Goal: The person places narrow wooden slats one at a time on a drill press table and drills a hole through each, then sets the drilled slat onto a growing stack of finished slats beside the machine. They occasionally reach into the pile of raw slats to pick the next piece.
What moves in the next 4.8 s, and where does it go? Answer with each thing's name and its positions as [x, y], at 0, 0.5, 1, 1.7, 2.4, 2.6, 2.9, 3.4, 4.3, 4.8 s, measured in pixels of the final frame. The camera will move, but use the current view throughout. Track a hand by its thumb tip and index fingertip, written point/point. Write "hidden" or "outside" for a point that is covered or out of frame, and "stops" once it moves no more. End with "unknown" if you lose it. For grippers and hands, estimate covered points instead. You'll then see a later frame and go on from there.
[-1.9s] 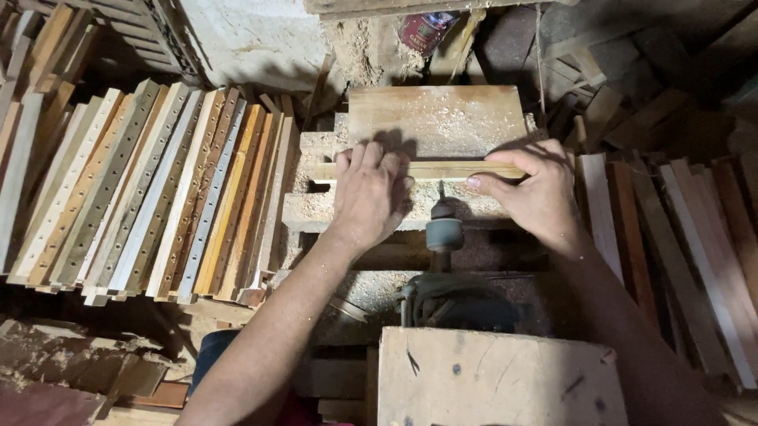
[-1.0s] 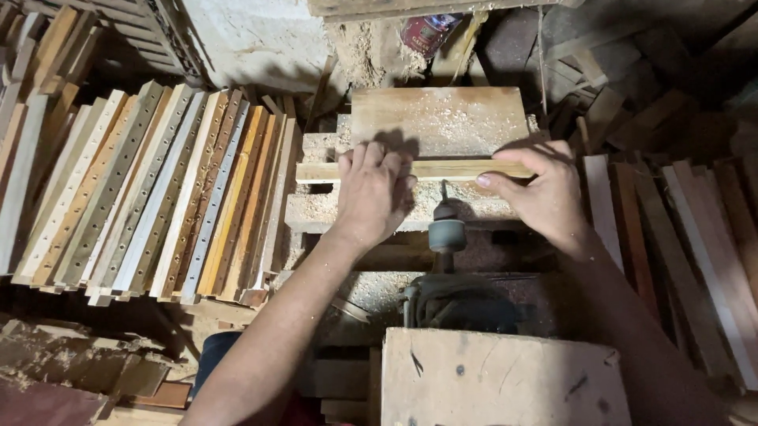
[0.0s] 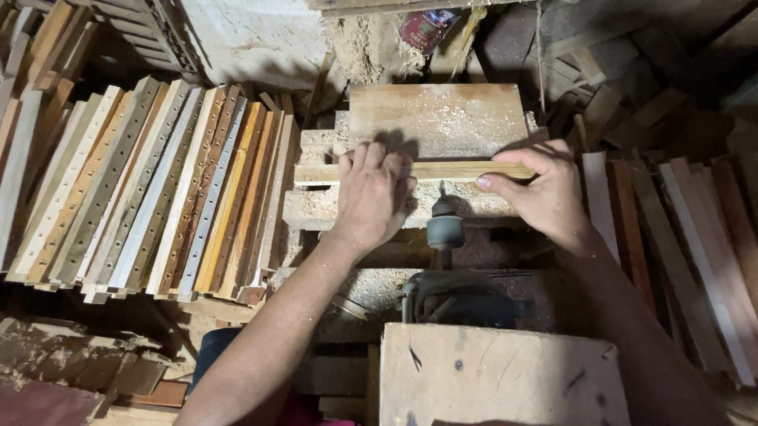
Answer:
pale yellow wooden slat: [417, 172] [398, 167] [397, 171] [380, 168] [377, 173] [376, 168] [360, 165] [358, 172] [344, 168] [342, 172]
right hand: [480, 180]/[494, 160] [477, 178]/[492, 155] [478, 177]/[492, 157] [472, 179]/[483, 157] [472, 181]/[480, 162] [473, 180]/[483, 154] [464, 177]/[469, 156] [466, 181]/[470, 162] [459, 178]/[460, 159] [460, 180]/[461, 161]

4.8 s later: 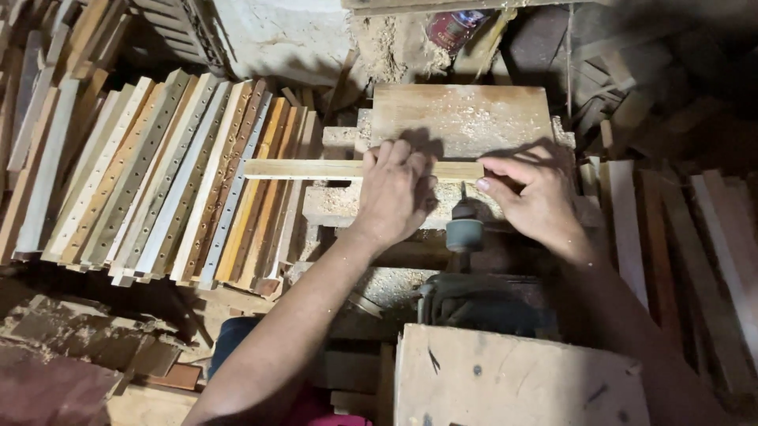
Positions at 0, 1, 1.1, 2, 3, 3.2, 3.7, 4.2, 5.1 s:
pale yellow wooden slat: [364, 170] [378, 118] [311, 104] [555, 170] [565, 173] [567, 173] [569, 175] [568, 179] [558, 177]
left hand: [430, 191]/[423, 178] [399, 123]/[399, 113] [336, 95]/[318, 89] [431, 188]/[426, 173] [442, 182]/[444, 165] [449, 185]/[446, 167] [448, 189]/[442, 175] [447, 194]/[442, 177] [447, 184]/[437, 181]
right hand: [482, 183]/[484, 164] [489, 166]/[494, 141] [507, 160]/[513, 127] [504, 182]/[515, 155] [508, 182]/[524, 159] [510, 181]/[527, 160] [510, 182]/[528, 162] [510, 186]/[528, 167] [494, 186]/[511, 166]

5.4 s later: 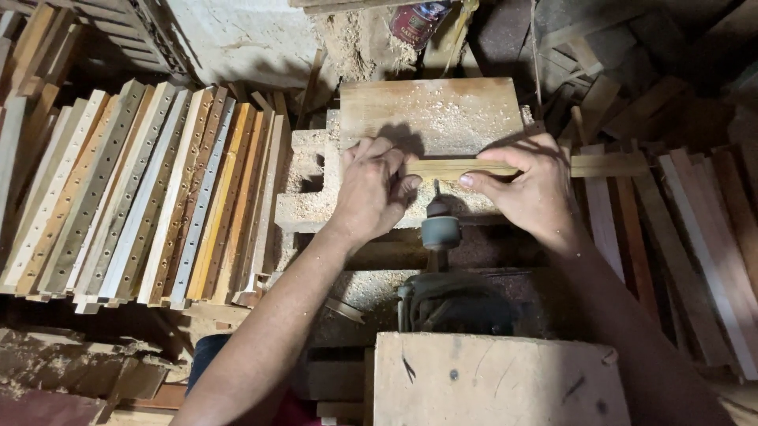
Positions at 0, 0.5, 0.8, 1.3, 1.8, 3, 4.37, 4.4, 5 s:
pale yellow wooden slat: [525, 167] [509, 161] [508, 163] [507, 165] [499, 163] [484, 167] [463, 168] [463, 168] [456, 163]
left hand: [417, 185]/[408, 177] [396, 191]/[387, 173] [394, 190]/[388, 175] [396, 192]/[389, 173] [417, 175]/[415, 156] [403, 192]/[396, 182] [405, 189]/[391, 177] [405, 190]/[391, 177] [404, 186]/[392, 169]
right hand: [464, 181]/[479, 160] [474, 177]/[492, 151] [474, 175]/[490, 154] [473, 177]/[491, 156] [467, 176]/[482, 153] [472, 180]/[489, 157] [473, 180]/[490, 159] [472, 181]/[490, 159] [475, 176]/[492, 152]

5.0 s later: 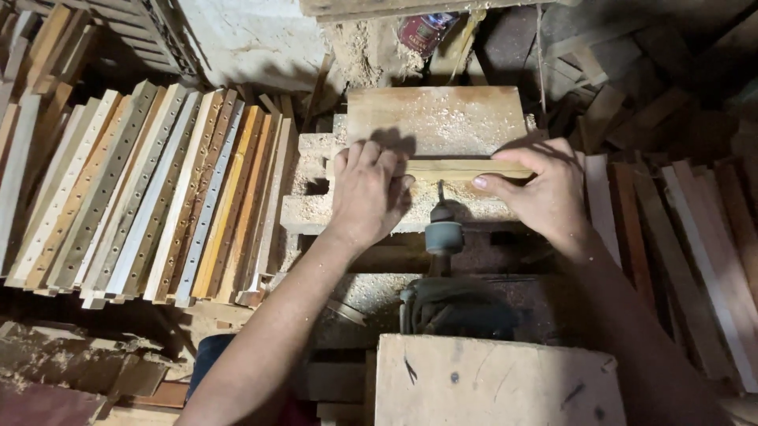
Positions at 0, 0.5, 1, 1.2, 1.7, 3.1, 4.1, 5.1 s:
pale yellow wooden slat: [459, 169] [445, 172] [445, 175] [435, 166] [427, 172] [400, 169] [398, 172] [412, 168]

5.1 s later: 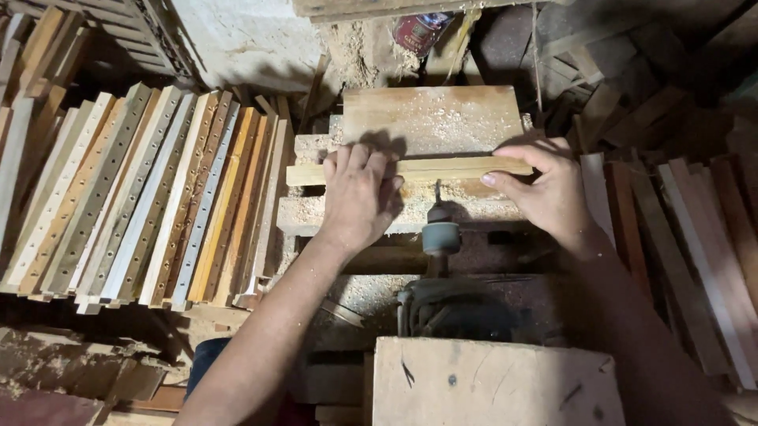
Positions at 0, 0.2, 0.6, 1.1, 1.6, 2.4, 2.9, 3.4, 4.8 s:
pale yellow wooden slat: [410, 170] [409, 171] [410, 169] [411, 171] [413, 169] [431, 164] [429, 163] [427, 163] [413, 167]
left hand: [397, 191]/[388, 173] [397, 193]/[388, 173] [395, 193]/[389, 164] [392, 191]/[385, 160] [387, 199]/[384, 155] [323, 169]/[298, 143] [320, 169]/[299, 140] [321, 165]/[300, 140] [389, 191]/[385, 164]
right hand: [485, 178]/[495, 155] [486, 181]/[498, 154] [487, 180]/[500, 153] [487, 179]/[500, 153] [487, 180]/[499, 153] [508, 175]/[518, 150] [505, 175]/[518, 149] [507, 175]/[517, 150] [488, 181]/[501, 154]

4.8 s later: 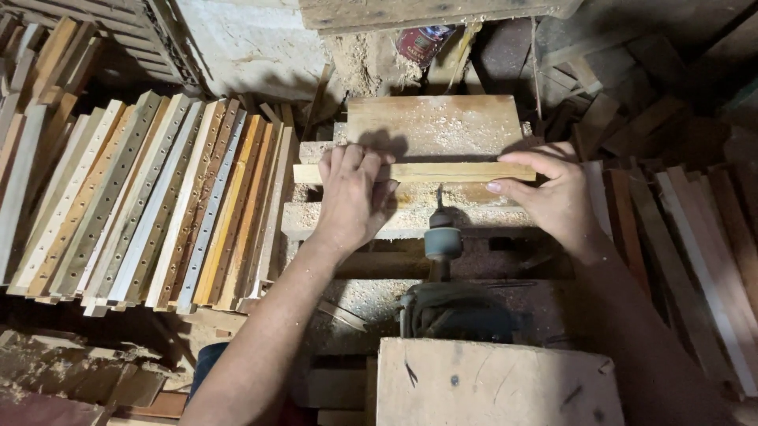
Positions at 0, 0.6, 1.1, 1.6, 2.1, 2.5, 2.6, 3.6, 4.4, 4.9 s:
pale yellow wooden slat: [415, 173] [410, 176] [407, 179] [406, 179] [407, 180] [407, 182] [407, 183] [387, 181] [374, 175] [368, 181]
left hand: [391, 196]/[387, 170] [402, 195]/[396, 171] [401, 200]/[393, 179] [402, 200]/[394, 179] [401, 199]/[395, 182] [403, 201]/[396, 185] [402, 200]/[395, 186] [407, 197]/[398, 184] [393, 195]/[386, 177] [412, 200]/[400, 186]
right hand: [488, 186]/[500, 160] [485, 185]/[492, 163] [481, 188]/[488, 165] [481, 187]/[489, 162] [480, 187]/[490, 163] [483, 189]/[490, 167] [485, 190]/[492, 168] [463, 192]/[475, 168] [469, 189]/[479, 161] [464, 191]/[472, 170]

